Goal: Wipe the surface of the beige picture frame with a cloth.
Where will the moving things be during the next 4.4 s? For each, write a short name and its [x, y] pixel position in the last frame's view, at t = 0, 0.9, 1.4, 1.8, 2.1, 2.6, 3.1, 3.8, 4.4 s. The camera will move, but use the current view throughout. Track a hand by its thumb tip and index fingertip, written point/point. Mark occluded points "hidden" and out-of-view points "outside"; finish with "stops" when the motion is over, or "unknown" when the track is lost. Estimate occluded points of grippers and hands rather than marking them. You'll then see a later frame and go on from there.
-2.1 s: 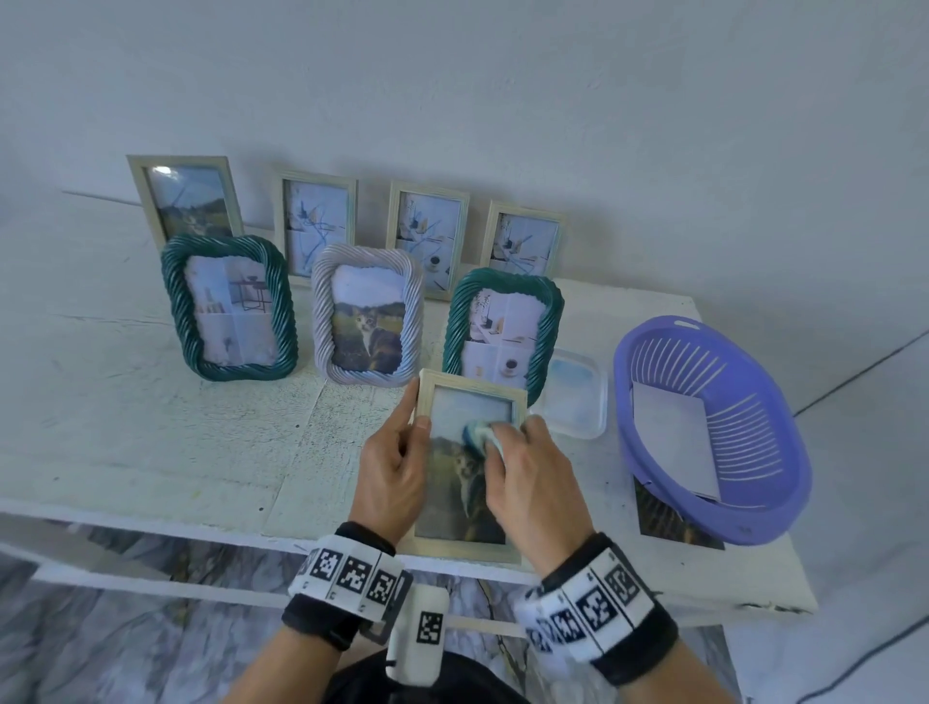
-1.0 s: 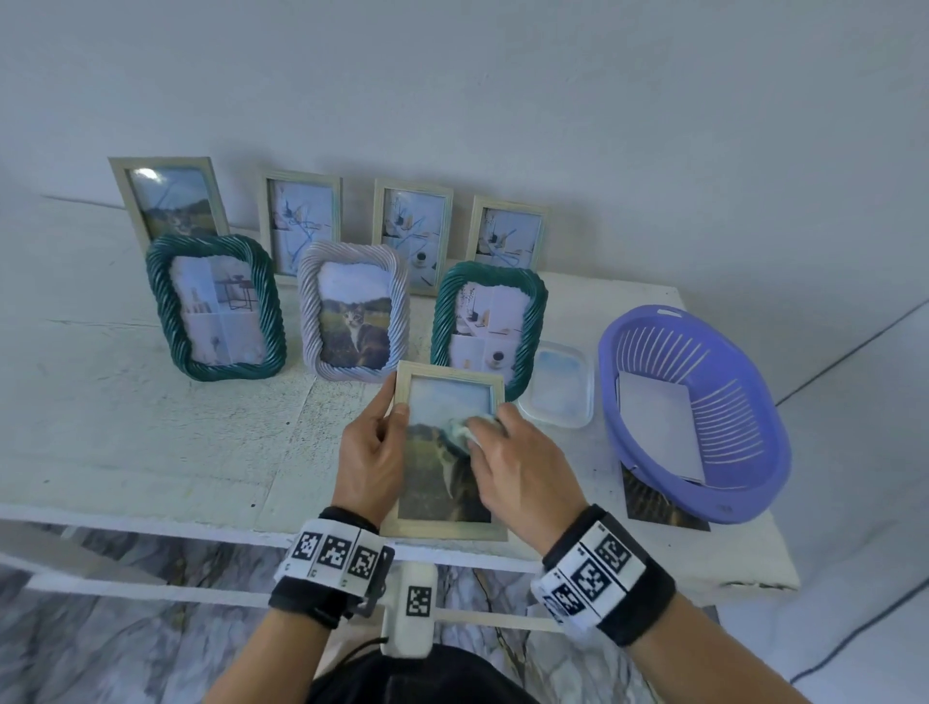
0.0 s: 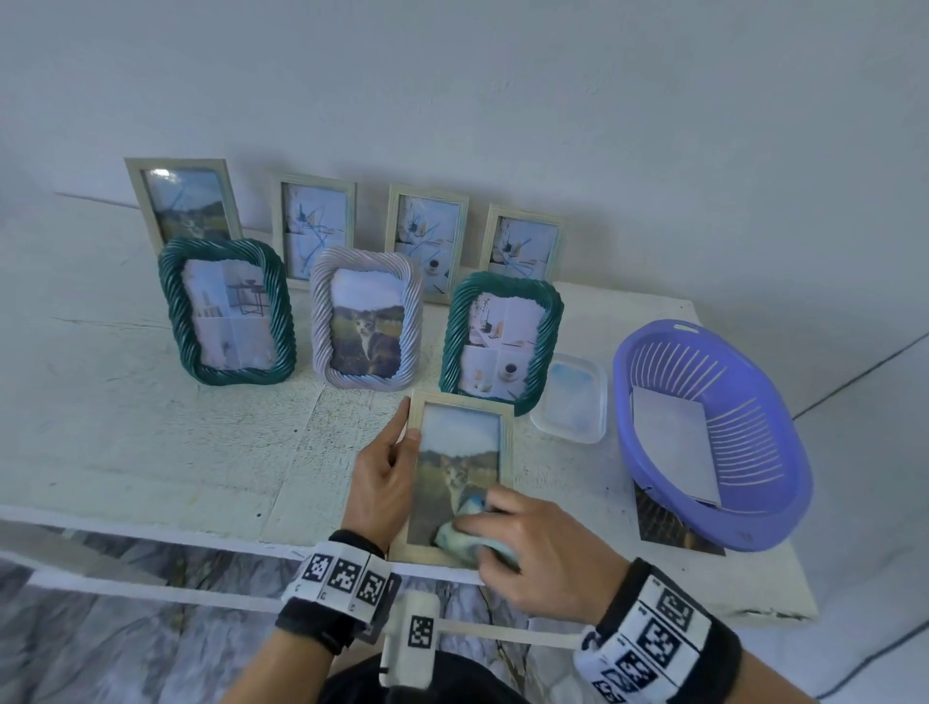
beige picture frame with cat photo: [454, 479] [438, 460] [457, 455] [461, 447] [456, 437] [490, 432] [563, 377] [653, 220] [617, 276]
green-blue cloth: [467, 534] [571, 374] [572, 392] stops
left hand: [408, 432]/[402, 398] [393, 413]/[389, 380] [412, 410]/[407, 397] [473, 407]/[467, 392] [468, 398]/[487, 413] [473, 381]/[447, 356] [514, 266]/[549, 309] [645, 160]/[632, 166] [598, 228]/[595, 227]
right hand: [479, 544]/[452, 528] [563, 404]/[564, 378] [512, 446]/[496, 437] [488, 449]/[470, 418] [469, 457]/[472, 414] [538, 407]/[507, 428] [642, 333]/[587, 358] [703, 184]/[699, 172] [660, 246]/[654, 237]

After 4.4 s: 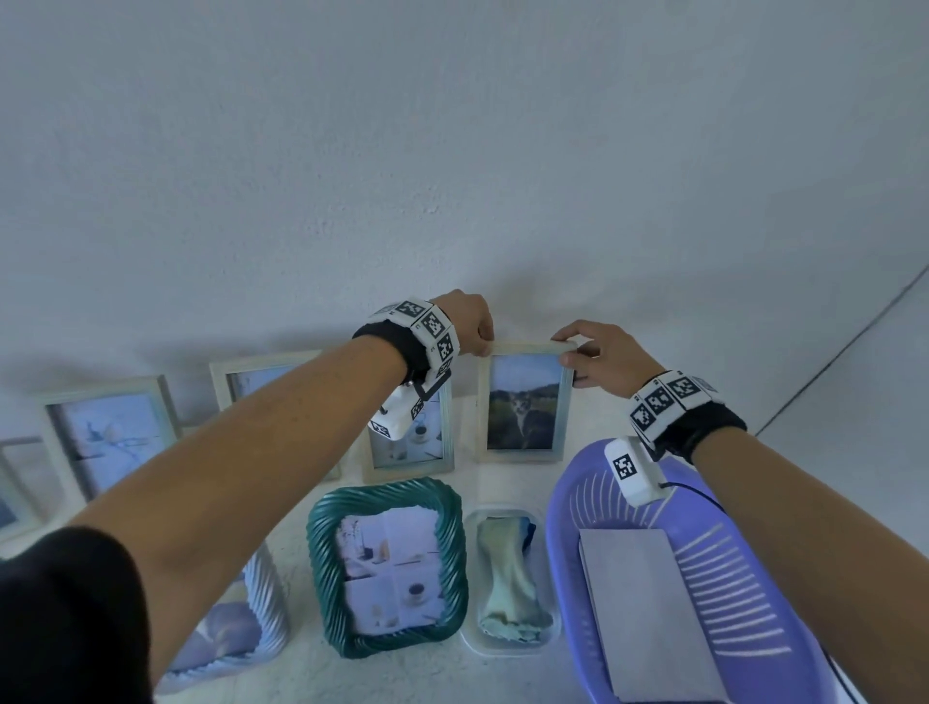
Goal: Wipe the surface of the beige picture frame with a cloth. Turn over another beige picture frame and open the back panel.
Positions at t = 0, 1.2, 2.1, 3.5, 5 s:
beige picture frame: [409, 425] [389, 354] outside outside outside
still-life collage photo: [409, 428] [391, 352] outside hidden hidden
left hand: [487, 350]/[485, 346] [351, 266]/[362, 256] outside/[289, 658] outside outside
right hand: [563, 357]/[553, 346] [463, 283]/[465, 265] outside/[430, 689] outside outside/[382, 678]

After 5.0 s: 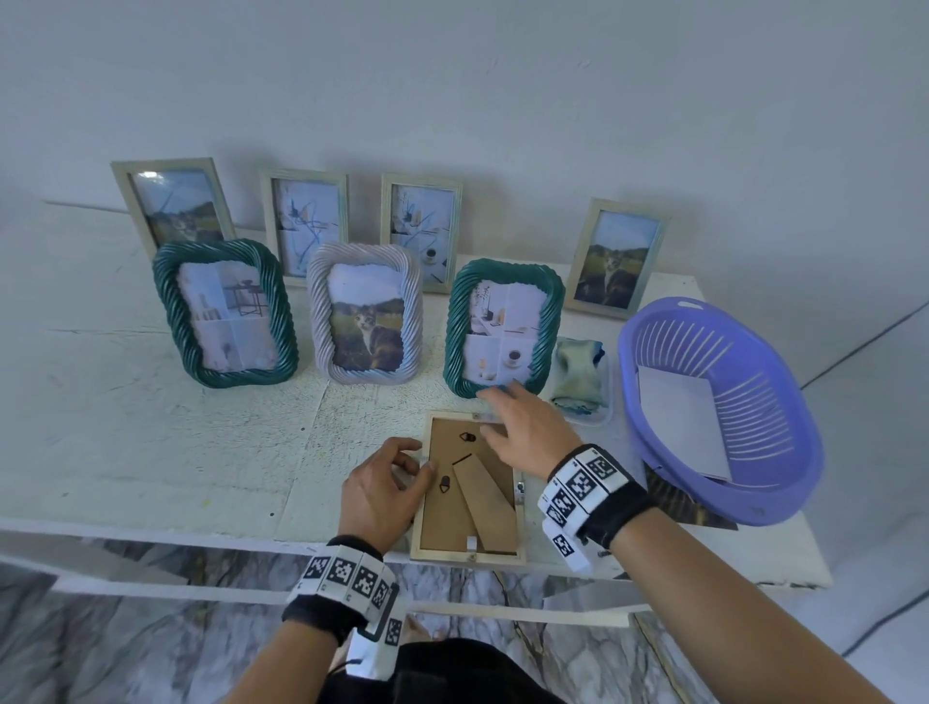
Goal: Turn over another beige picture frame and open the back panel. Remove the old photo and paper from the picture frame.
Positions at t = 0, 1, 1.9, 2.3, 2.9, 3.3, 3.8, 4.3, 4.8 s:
brown back panel: [470, 486] [466, 493] [548, 485] [565, 500] [583, 509] stops
still-life collage photo: hidden hidden [469, 484] [469, 484] [464, 481] [462, 478] [471, 456] [484, 442] [604, 506]
left hand: [432, 462]/[419, 450] [429, 459]/[419, 449] [427, 464]/[423, 445] [426, 465]/[423, 445] [427, 465]/[425, 444] [428, 464]/[424, 444] [426, 449]/[425, 451] [463, 414]/[476, 439] [630, 454]/[640, 406]
right hand: [484, 423]/[483, 401] [473, 566]/[463, 555] [542, 488]/[541, 471] [560, 510]/[561, 478] [430, 537]/[462, 432] [428, 529]/[466, 423] [492, 455]/[490, 408] [523, 448]/[523, 421] [638, 530]/[628, 527]

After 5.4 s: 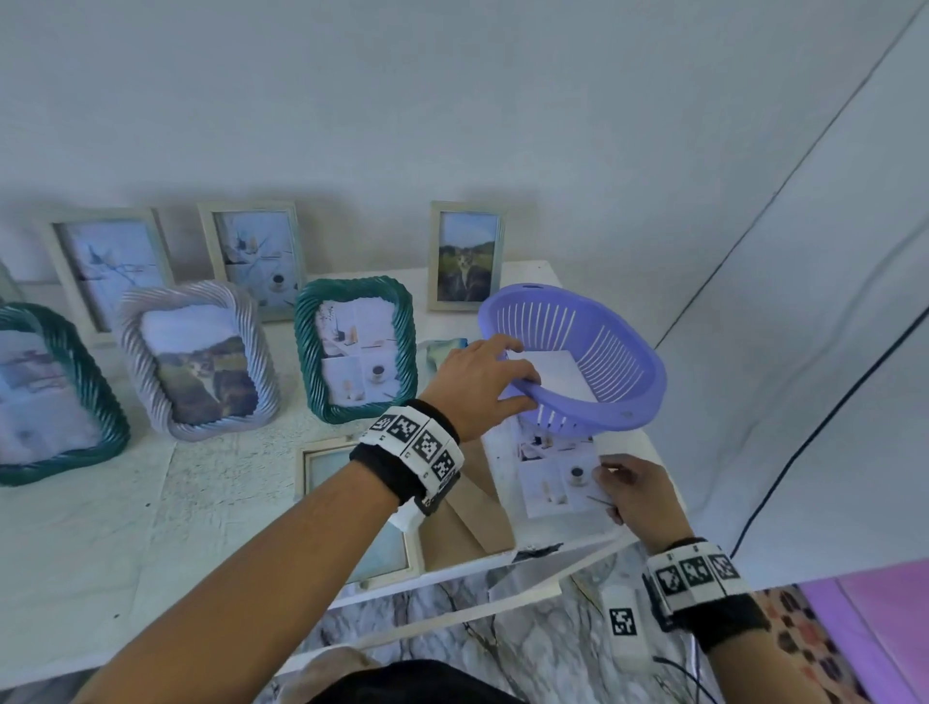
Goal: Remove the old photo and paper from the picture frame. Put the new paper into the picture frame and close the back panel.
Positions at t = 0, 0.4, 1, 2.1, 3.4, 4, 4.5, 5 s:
brown back panel: [464, 508] [464, 508] [464, 508] [464, 508] [464, 508] [439, 507] [333, 527] [320, 528]
still-life collage photo: [560, 467] [567, 479] stops
white-backed photo of a room: [556, 377] [556, 377] [551, 397] [519, 327] [302, 541] [241, 575] [241, 575] hidden
purple plastic basket: [573, 359] [568, 379] [566, 381] stops
left hand: [533, 399]/[534, 381] [524, 440]/[528, 420] [525, 431]/[526, 423] [461, 355]/[458, 332] [291, 526]/[293, 511] stops
right hand: [601, 470]/[598, 473] [622, 467]/[631, 482] [542, 357]/[544, 335] [527, 258]/[502, 261] [385, 500]/[396, 504] [457, 507]/[481, 484] [354, 516]/[386, 484] [409, 505]/[386, 491]

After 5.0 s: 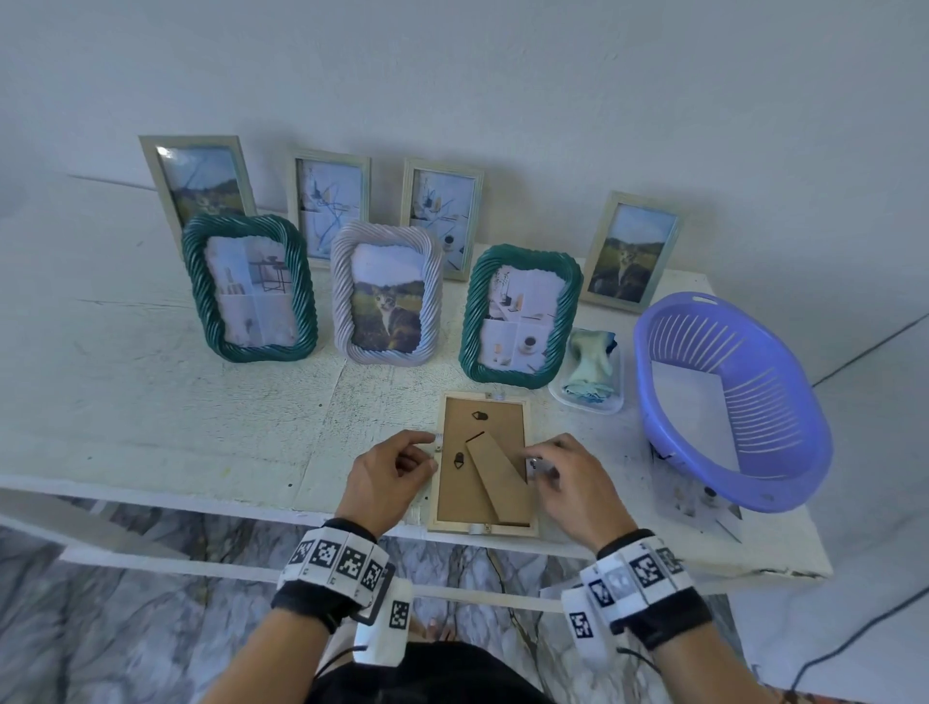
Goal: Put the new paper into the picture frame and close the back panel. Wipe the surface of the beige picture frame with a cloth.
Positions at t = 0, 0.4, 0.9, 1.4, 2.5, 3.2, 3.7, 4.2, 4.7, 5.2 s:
green-blue cloth: [591, 366] [591, 366] [591, 366] [591, 366] [591, 366] [591, 366] [591, 366] [591, 366] [594, 343] [574, 384]
beige picture frame: [483, 463] [486, 463] [485, 464] [486, 464] [483, 462] [485, 464] [569, 455] [525, 431] [473, 428] [478, 421]
white-backed photo of a room: hidden hidden hidden hidden hidden hidden [598, 441] [544, 416] [482, 417] [487, 409]
left hand: [430, 461]/[436, 440] [431, 463]/[438, 442] [437, 465]/[444, 446] [435, 464]/[445, 433] [437, 461]/[439, 430] [439, 452]/[438, 427] [489, 384]/[511, 392] [481, 394]/[473, 364] [427, 394]/[428, 358] [434, 381]/[433, 340]
right hand: [537, 473]/[517, 454] [530, 474]/[528, 465] [520, 463]/[535, 464] [518, 456]/[527, 451] [475, 516]/[490, 428] [487, 479]/[496, 428] [579, 413]/[567, 419] [576, 400]/[563, 392] [584, 362]/[590, 335] [577, 400]/[573, 369]

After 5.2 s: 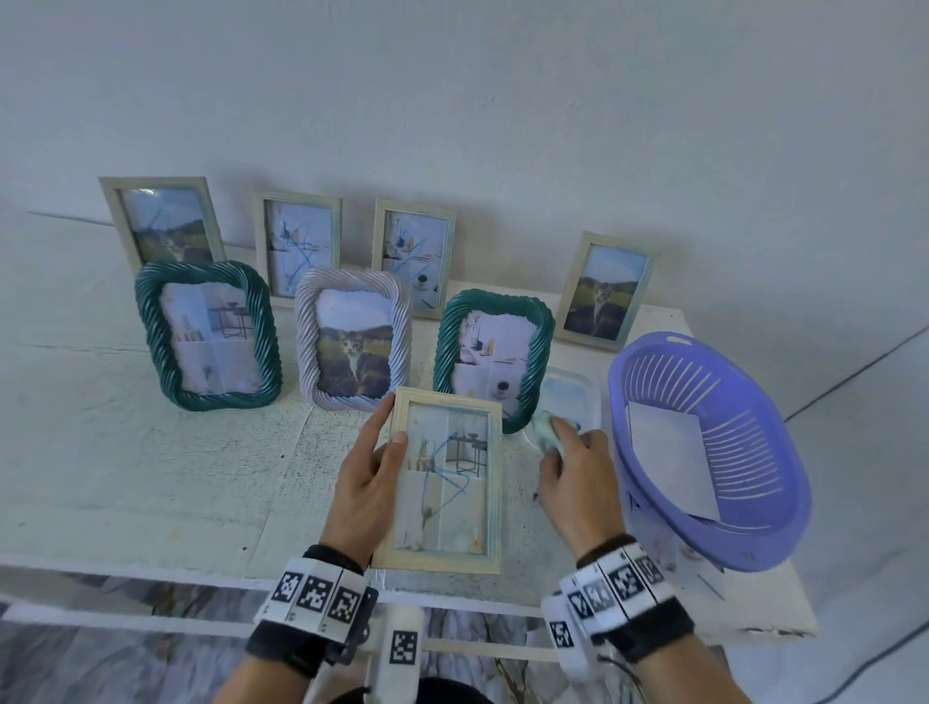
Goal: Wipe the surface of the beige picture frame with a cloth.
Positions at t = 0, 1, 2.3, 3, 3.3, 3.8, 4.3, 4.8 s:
green-blue cloth: [547, 431] [454, 481] [448, 475] [445, 474] [429, 480] [437, 460] [415, 536] [405, 491]
beige picture frame: [443, 480] [452, 499] [429, 479] [425, 476] [419, 485] [428, 490] [413, 494] [424, 506]
white-backed photo of a room: [443, 480] [452, 499] [429, 479] [425, 476] [419, 485] [428, 490] [413, 494] [424, 506]
left hand: [398, 435]/[397, 392] [411, 450]/[401, 402] [386, 428]/[381, 387] [376, 436]/[365, 390] [370, 442]/[361, 398] [377, 441]/[368, 404] [367, 442]/[360, 407] [375, 458]/[370, 415]
right hand: [550, 449]/[546, 416] [460, 516]/[441, 493] [452, 510]/[439, 482] [452, 496]/[456, 487] [436, 497]/[426, 479] [441, 475]/[430, 468] [420, 559]/[408, 551] [414, 503]/[403, 496]

